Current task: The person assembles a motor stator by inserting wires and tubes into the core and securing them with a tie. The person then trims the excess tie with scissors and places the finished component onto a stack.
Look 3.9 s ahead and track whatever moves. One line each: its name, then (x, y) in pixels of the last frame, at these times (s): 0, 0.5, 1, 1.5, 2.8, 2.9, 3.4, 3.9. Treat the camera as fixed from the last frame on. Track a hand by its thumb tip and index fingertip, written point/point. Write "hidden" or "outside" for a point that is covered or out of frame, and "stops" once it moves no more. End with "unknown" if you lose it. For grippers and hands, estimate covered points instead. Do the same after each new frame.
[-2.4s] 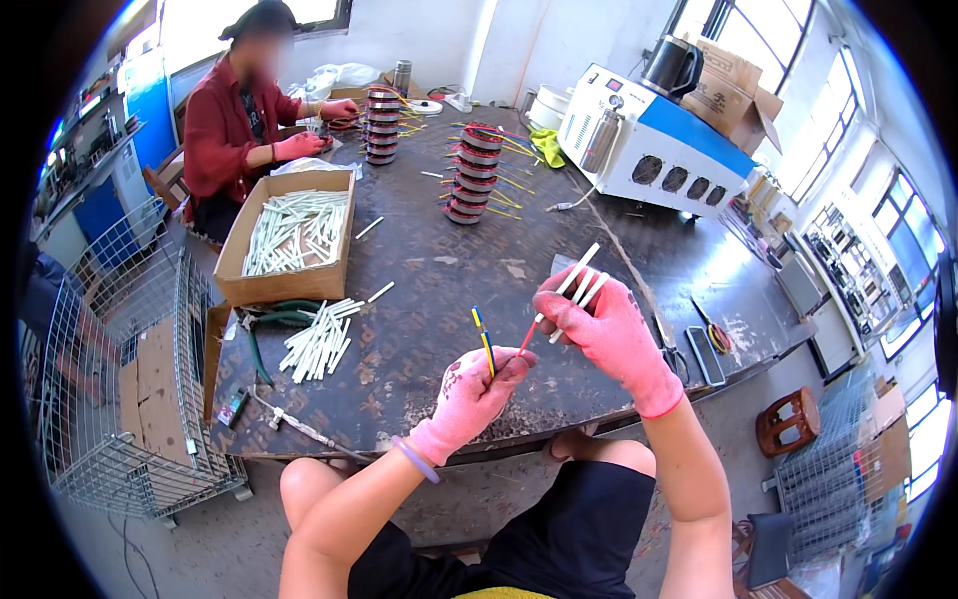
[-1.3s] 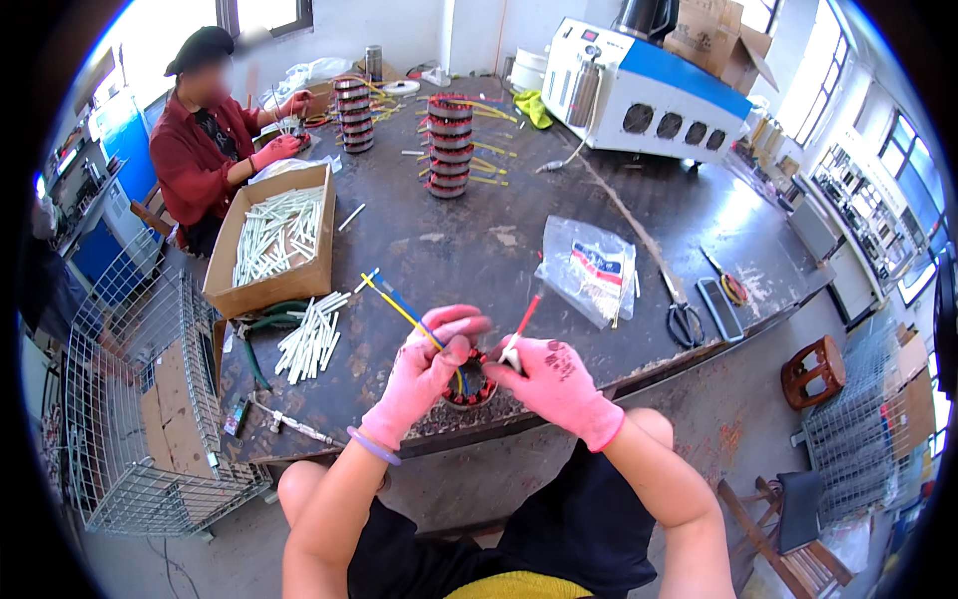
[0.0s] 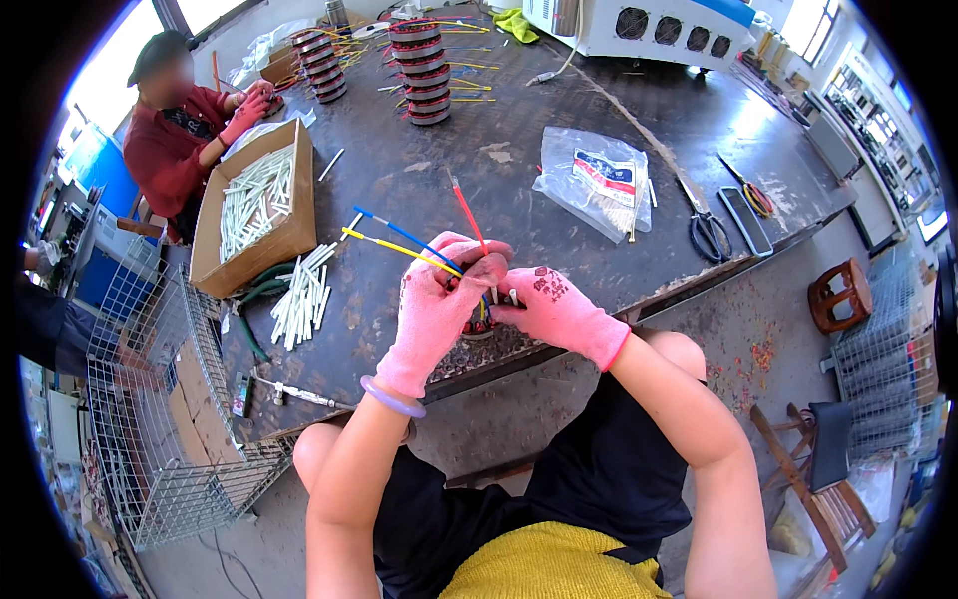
white insulating tube: (513, 297) (534, 297) (555, 282) (580, 236) (436, 161) (431, 185) (488, 236) (498, 297)
white insulating tube: hidden (552, 273) (572, 296) (600, 263) (485, 155) (478, 177) (526, 241) (509, 298)
left hand: (485, 264)/(497, 263) (481, 264)/(486, 247) (465, 264)/(475, 252) (476, 281)/(496, 267) (493, 298)/(480, 298) (489, 291)/(479, 295) (492, 295)/(475, 234) (482, 263)/(504, 261)
right hand: (495, 313)/(500, 299) (516, 287)/(516, 274) (542, 297)/(544, 291) (556, 230)/(526, 248) (418, 194)/(445, 180) (425, 217)/(451, 201) (471, 266)/(489, 253) (484, 316)/(501, 310)

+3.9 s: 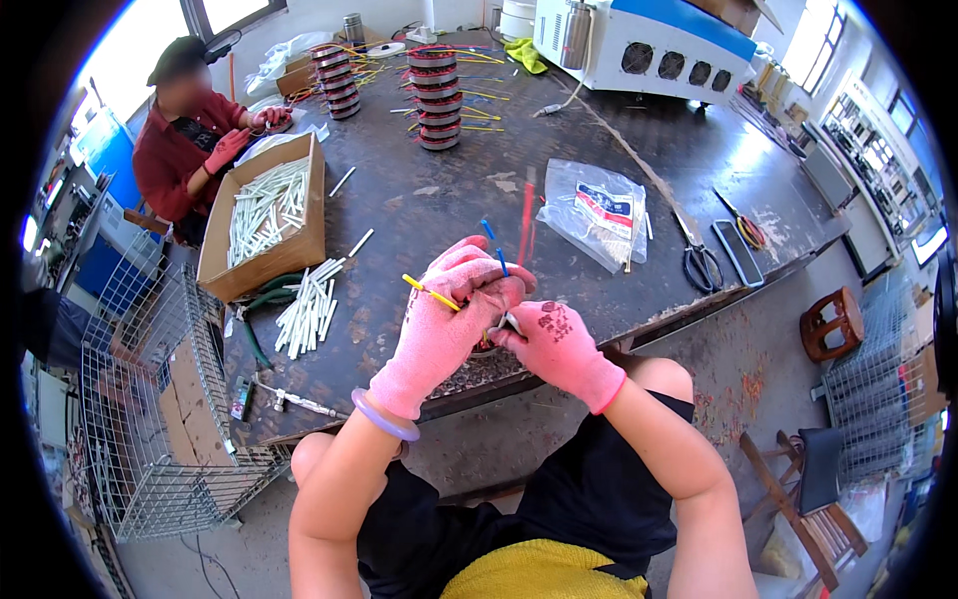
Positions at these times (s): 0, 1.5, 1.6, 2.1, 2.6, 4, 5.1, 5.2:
motor stator with red coils and colored leads: (482, 329) (477, 329) (476, 329) (471, 324) (476, 326) (455, 321) (474, 340) (476, 341)
white insulating tube: hidden (500, 321) (501, 321) (506, 314) (511, 307) (464, 312) (498, 314) (499, 315)
white insulating tube: (503, 319) (494, 333) (493, 333) hidden hidden (456, 326) (499, 332) (501, 328)
white insulating tube: (513, 320) (490, 190) (469, 188) (468, 267) hidden (453, 307) (473, 350) (475, 351)
left hand: (491, 285)/(512, 285) (479, 314)/(489, 303) (475, 317)/(483, 308) (490, 337)/(486, 279) (482, 290)/(502, 293) (456, 322)/(460, 307) (451, 337)/(454, 314) (453, 333)/(457, 314)
right hand: (488, 336)/(504, 331) (467, 223)/(456, 202) (454, 221)/(445, 198) (458, 291)/(465, 271) (472, 334)/(486, 331) (473, 359)/(479, 312) (508, 363)/(510, 326) (502, 367)/(503, 335)

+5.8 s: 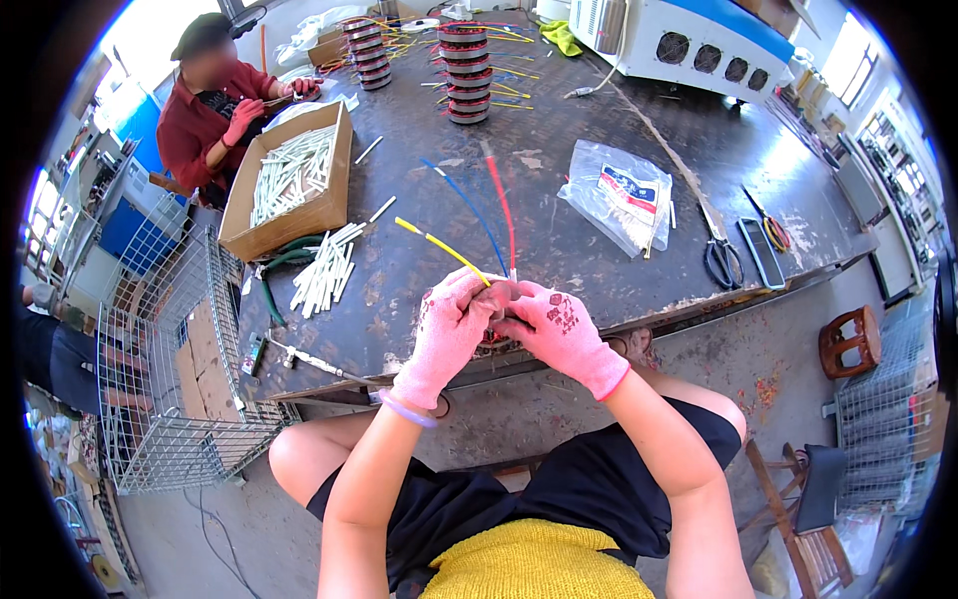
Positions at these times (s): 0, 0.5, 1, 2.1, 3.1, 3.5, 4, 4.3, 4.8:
white insulating tube: (513, 276) (516, 279) (516, 295) (516, 295) (516, 291) (517, 289) (514, 294) (506, 295) (514, 306)
short white insulating tube: hidden hidden hidden (470, 400) (494, 386) (490, 361) (485, 342) (477, 334) (476, 319)
left hand: (497, 288)/(507, 288) (490, 292)/(506, 294) (434, 342)/(435, 314) (451, 411)/(442, 394) (473, 349)/(487, 329) (476, 351)/(487, 328) (479, 345)/(479, 317) (472, 340)/(465, 299) (472, 338)/(465, 279)
right hand: (497, 327)/(510, 320) (500, 333)/(509, 326) (583, 330)/(580, 321) (476, 407)/(461, 386) (493, 401)/(483, 402) (491, 382)/(491, 379) (496, 353)/(502, 342) (498, 351)/(509, 297) (490, 359)/(504, 304)

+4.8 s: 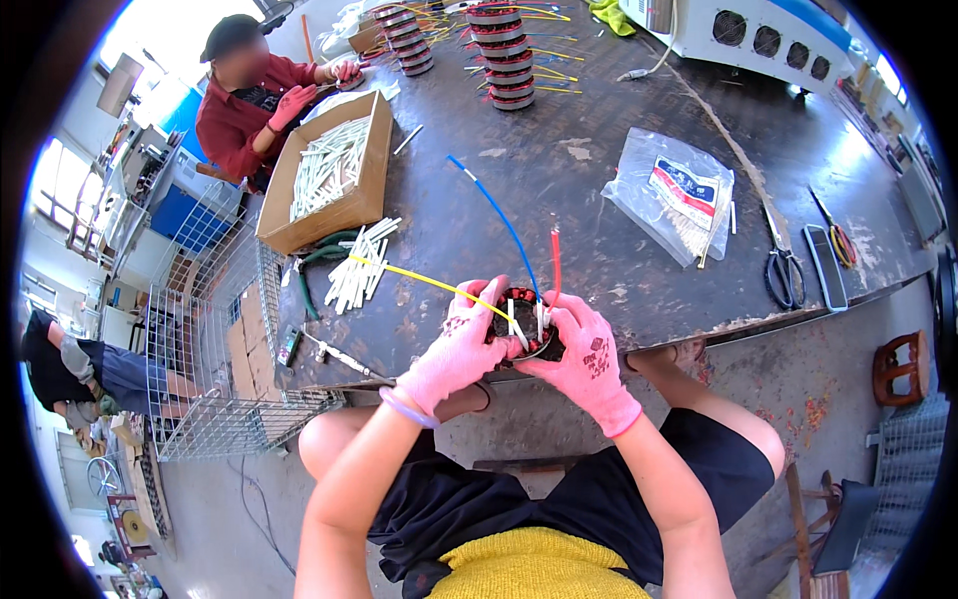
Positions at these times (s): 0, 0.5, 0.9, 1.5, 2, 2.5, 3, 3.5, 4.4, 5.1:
white insulating tube: (552, 311) (543, 312) (555, 322) (569, 367) (574, 358) (559, 358) (550, 365) (552, 365) hidden (519, 349)
white insulating tube: (540, 320) (537, 320) (547, 329) (566, 353) (564, 343) (555, 341) (550, 349) (551, 352) hidden hidden
white insulating tube: (519, 334) (515, 329) (526, 335) (542, 338) (538, 334) (528, 335) (533, 340) (538, 346) hidden hidden
short white insulating tube: (510, 324) (509, 307) (513, 339) (523, 343) (524, 341) hidden hidden hidden hidden hidden
left hand: (505, 342)/(502, 279) (506, 342)/(504, 278) (522, 374)/(502, 333) (524, 367)/(507, 334) (522, 364)/(507, 329) (525, 365)/(516, 336) (514, 363)/(519, 340) (516, 364)/(521, 337) (515, 356)/(528, 307) (501, 356)/(504, 342)
right hand: (522, 366)/(541, 310) (548, 305)/(535, 286) (526, 332)/(520, 316) (533, 338)/(539, 328) (536, 338)/(541, 329) (543, 336)/(538, 331) (540, 333)/(537, 324) (555, 348)/(540, 334) (546, 343)/(543, 329) (540, 357)/(530, 336)

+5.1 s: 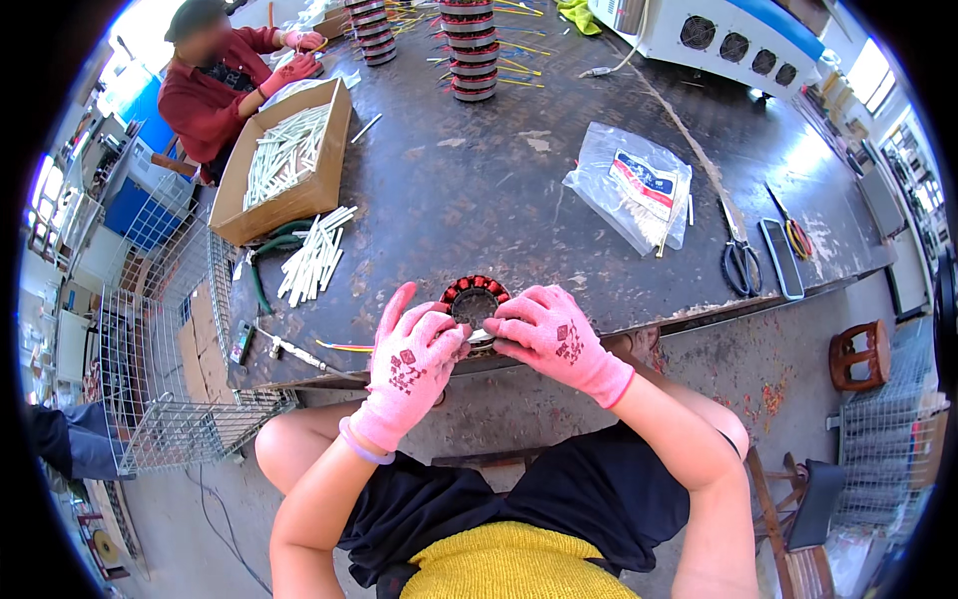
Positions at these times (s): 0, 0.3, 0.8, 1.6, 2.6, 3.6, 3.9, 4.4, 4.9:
white cable tie: hidden hidden (667, 233) (669, 248) (658, 297) (571, 376) (571, 280) (553, 245) (553, 245)
left hand: (461, 346)/(464, 331) (468, 345)/(471, 321) (461, 344)/(470, 323) (461, 346)/(470, 323) (457, 345)/(470, 324) (456, 348)/(467, 326) (459, 350)/(470, 324) (429, 338)/(434, 318) (462, 304)/(480, 292)
right hand: (501, 347)/(491, 325) (500, 346)/(492, 326) (653, 270)/(655, 257) (653, 296)/(657, 277) (643, 337)/(651, 322) (574, 417)/(567, 377) (584, 358)/(561, 319) (503, 334)/(498, 306) (494, 319)/(500, 311)

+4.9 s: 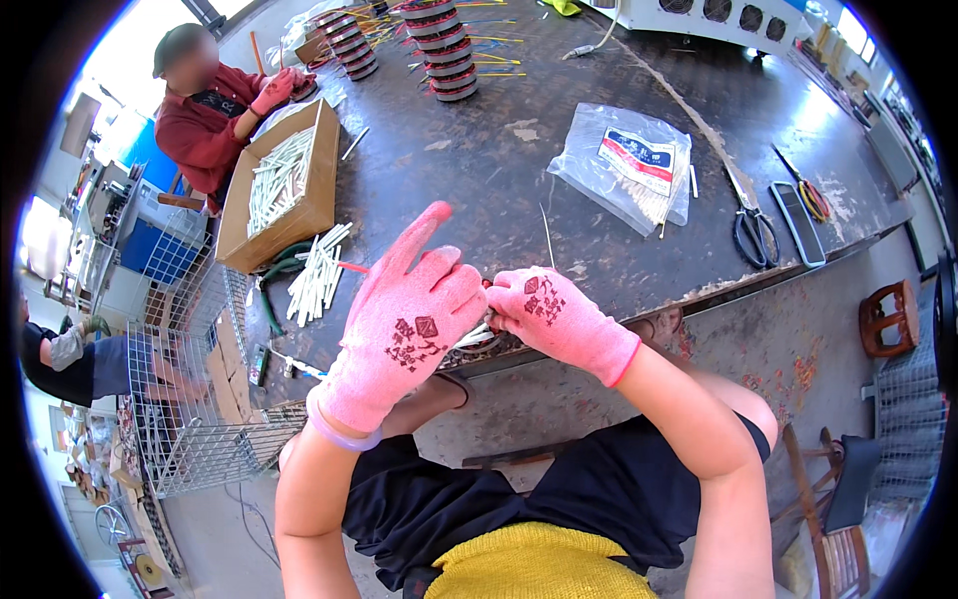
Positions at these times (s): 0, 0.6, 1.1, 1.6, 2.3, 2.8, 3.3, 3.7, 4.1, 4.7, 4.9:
white cable tie: (546, 237) (546, 237) (546, 237) (546, 237) (546, 237) (546, 237) (550, 242) (532, 247) (524, 250) (508, 266) (518, 274)
left hand: (450, 310)/(465, 296) (474, 361)/(465, 326) (487, 358)/(478, 327) (493, 358)/(484, 331) (470, 340)/(473, 320) (480, 348)/(471, 313) (474, 348)/(477, 325) (474, 349)/(477, 326) unknown
right hand: (493, 320)/(499, 311) (493, 332)/(487, 317) (504, 346)/(491, 323) (514, 329)/(506, 313) (500, 330)/(496, 319) (493, 327)/(487, 314) (570, 351)/(566, 288) (566, 350)/(554, 288) (572, 353)/(552, 293) (571, 356)/(541, 288) (582, 352)/(552, 301)

